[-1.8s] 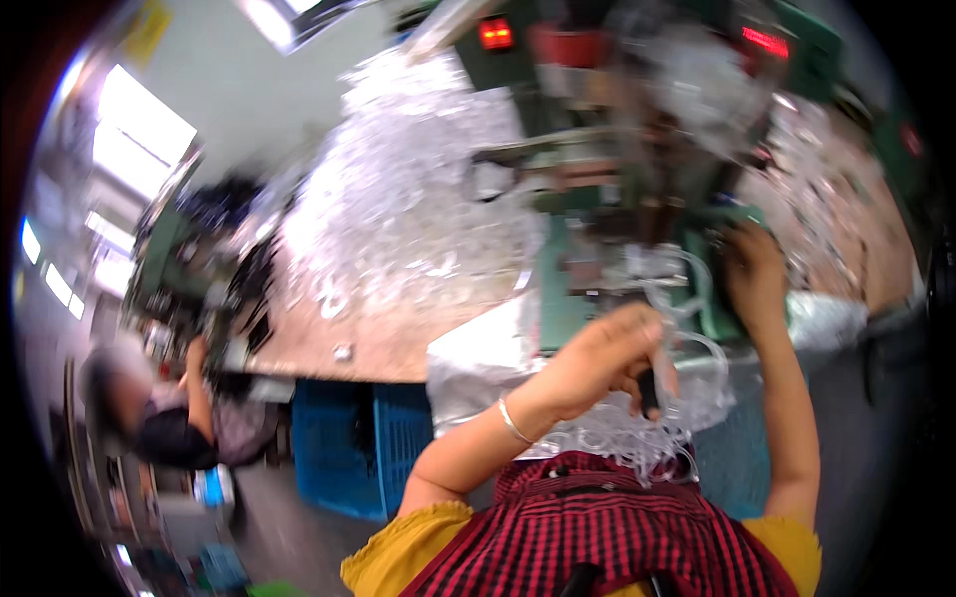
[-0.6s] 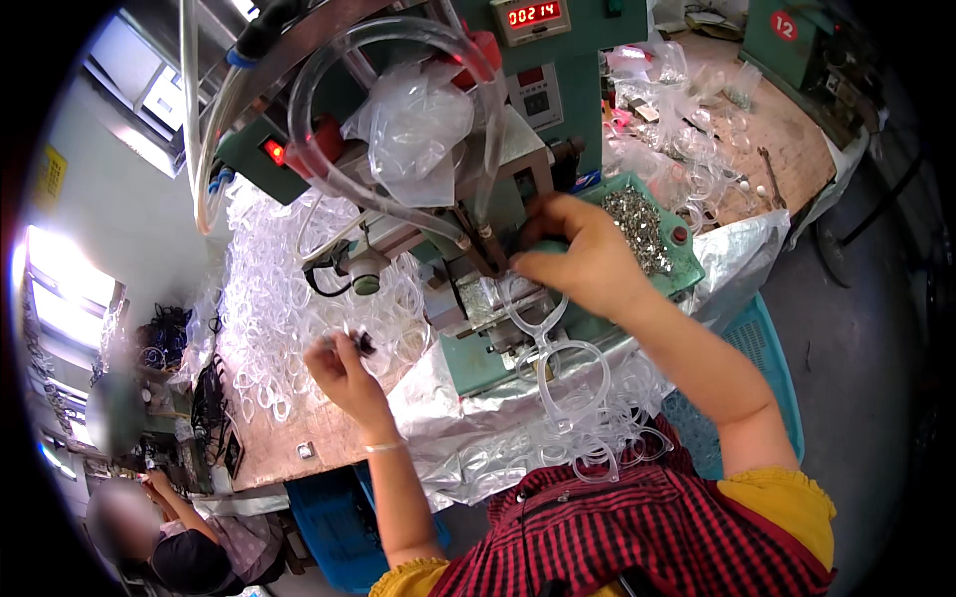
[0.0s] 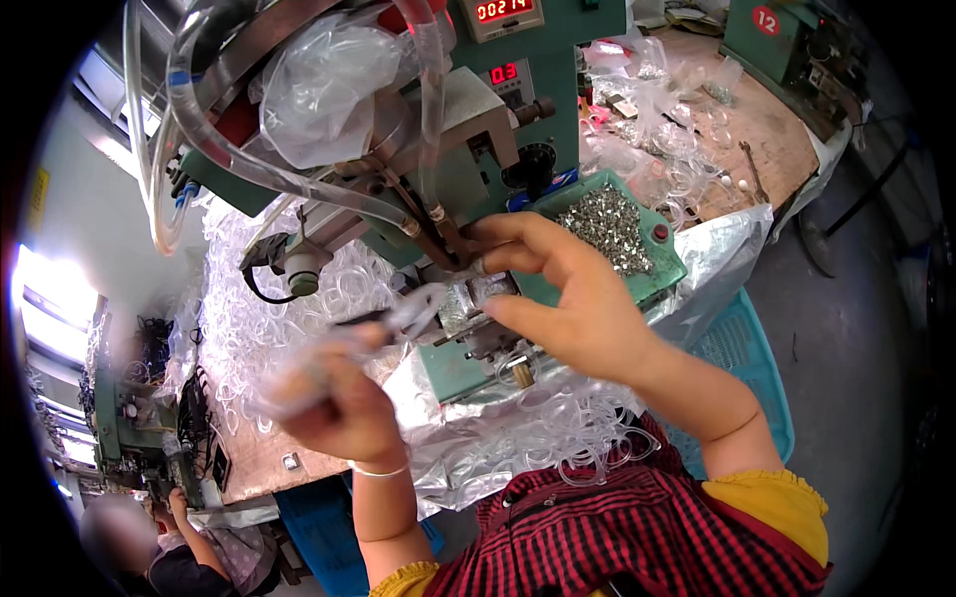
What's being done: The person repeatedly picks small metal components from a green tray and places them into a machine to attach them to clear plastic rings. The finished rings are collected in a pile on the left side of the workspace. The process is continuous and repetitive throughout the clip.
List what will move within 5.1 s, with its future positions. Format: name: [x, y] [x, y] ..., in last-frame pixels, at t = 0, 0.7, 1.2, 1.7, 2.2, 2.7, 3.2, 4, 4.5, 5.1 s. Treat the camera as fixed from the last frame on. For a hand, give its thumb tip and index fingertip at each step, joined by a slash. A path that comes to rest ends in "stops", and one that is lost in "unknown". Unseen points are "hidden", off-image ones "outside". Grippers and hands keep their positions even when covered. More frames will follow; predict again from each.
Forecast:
clear plastic looped ring: [356, 346] [528, 351] [528, 351] [528, 351] [528, 351] hidden hidden hidden hidden hidden
clear plastic looped ring: hidden hidden hidden [289, 348] [297, 361] [530, 342] [526, 348] [526, 348] [526, 348] hidden
clear plastic looped ring: hidden hidden hidden hidden hidden hidden hidden [327, 394] [339, 362] [486, 363]
left hand: [336, 356]/[343, 358] [496, 407]/[482, 408] [307, 402]/[299, 389] [302, 357]/[285, 342] [291, 379]/[276, 366] [516, 359]/[513, 378] [474, 392]/[488, 385] [329, 410]/[325, 403] [343, 364]/[341, 363] [480, 358]/[462, 380]
right hand: [494, 299]/[484, 235] [620, 231]/[620, 221] [582, 239]/[581, 225] [585, 267]/[579, 252] [487, 270]/[483, 223] [592, 250]/[592, 225] [569, 226]/[568, 213] [630, 251]/[630, 241] [496, 271]/[493, 225] [536, 287]/[516, 238]

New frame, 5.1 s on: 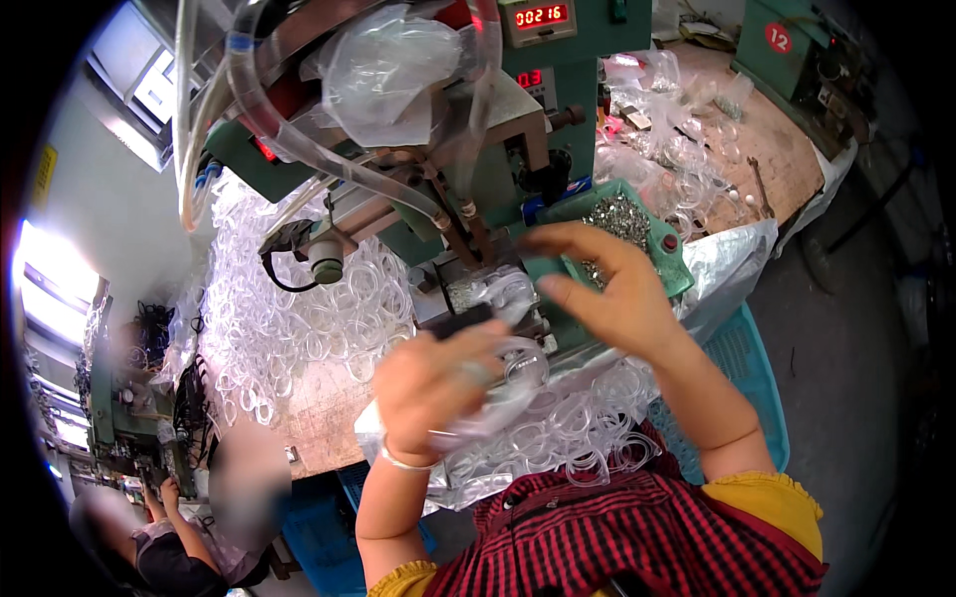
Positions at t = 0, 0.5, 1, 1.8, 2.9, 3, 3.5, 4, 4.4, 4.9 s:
clear plastic looped ring: [505, 358] [551, 341] [542, 347] [542, 347] hidden hidden hidden hidden hidden hidden
clear plastic looped ring: hidden hidden hidden [350, 339] [551, 341] [550, 339] [546, 345] [546, 345] [546, 345] hidden
clear plastic looped ring: hidden hidden hidden hidden hidden hidden hidden [333, 341] [348, 347] [343, 315]
left hand: [495, 355]/[477, 376] [537, 360]/[535, 367] [309, 366]/[303, 358] [348, 342]/[345, 341] [547, 358]/[524, 373] [544, 361]/[522, 376] [349, 341]/[348, 337] [335, 346]/[338, 344] [353, 358]/[351, 360] [335, 339]/[329, 335]
right hand: [550, 289]/[532, 240] [584, 255]/[583, 238] [616, 208]/[612, 197] [507, 269]/[506, 233] [583, 260]/[588, 246] [583, 243]/[583, 229] [591, 227]/[590, 215] [641, 280]/[639, 267] [516, 278]/[515, 234] [511, 290]/[505, 230]

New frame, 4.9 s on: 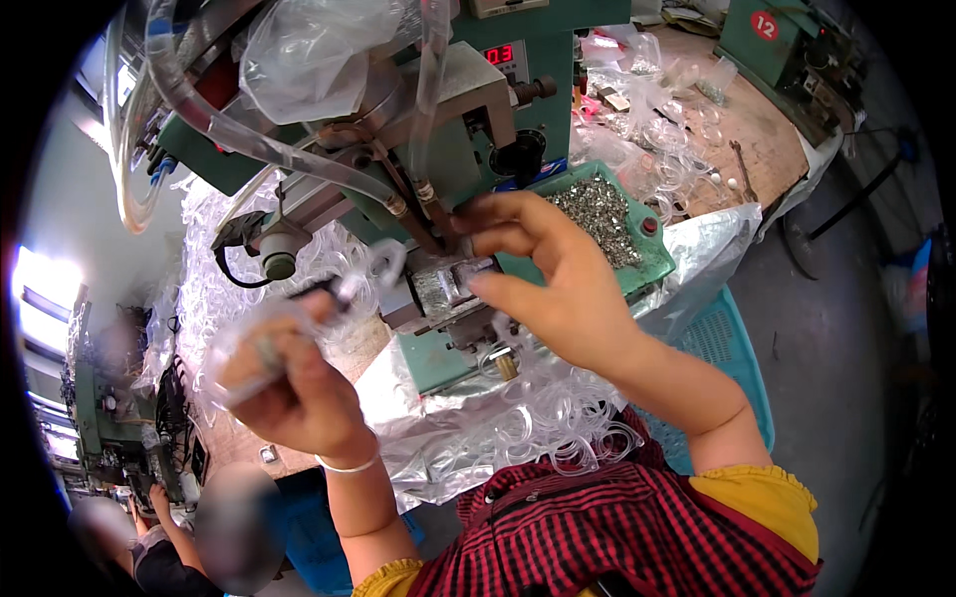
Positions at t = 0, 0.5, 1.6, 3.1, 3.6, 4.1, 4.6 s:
clear plastic looped ring: [306, 310] [532, 325] [529, 337] hidden hidden hidden hidden
clear plastic looped ring: hidden hidden [285, 334] [291, 276] [524, 323] [533, 324] [542, 322]
left hand: [293, 339]/[287, 335] [512, 354]/[505, 362] [283, 330]/[287, 330] [266, 304]/[245, 291] [503, 360]/[505, 368] [513, 374]/[509, 369] [237, 343]/[233, 335]
right hand: [480, 279]/[473, 215] [590, 229]/[592, 217] [622, 282]/[618, 268] [458, 266]/[471, 214] [594, 209]/[596, 152] [594, 238]/[600, 227] [590, 215]/[592, 207]

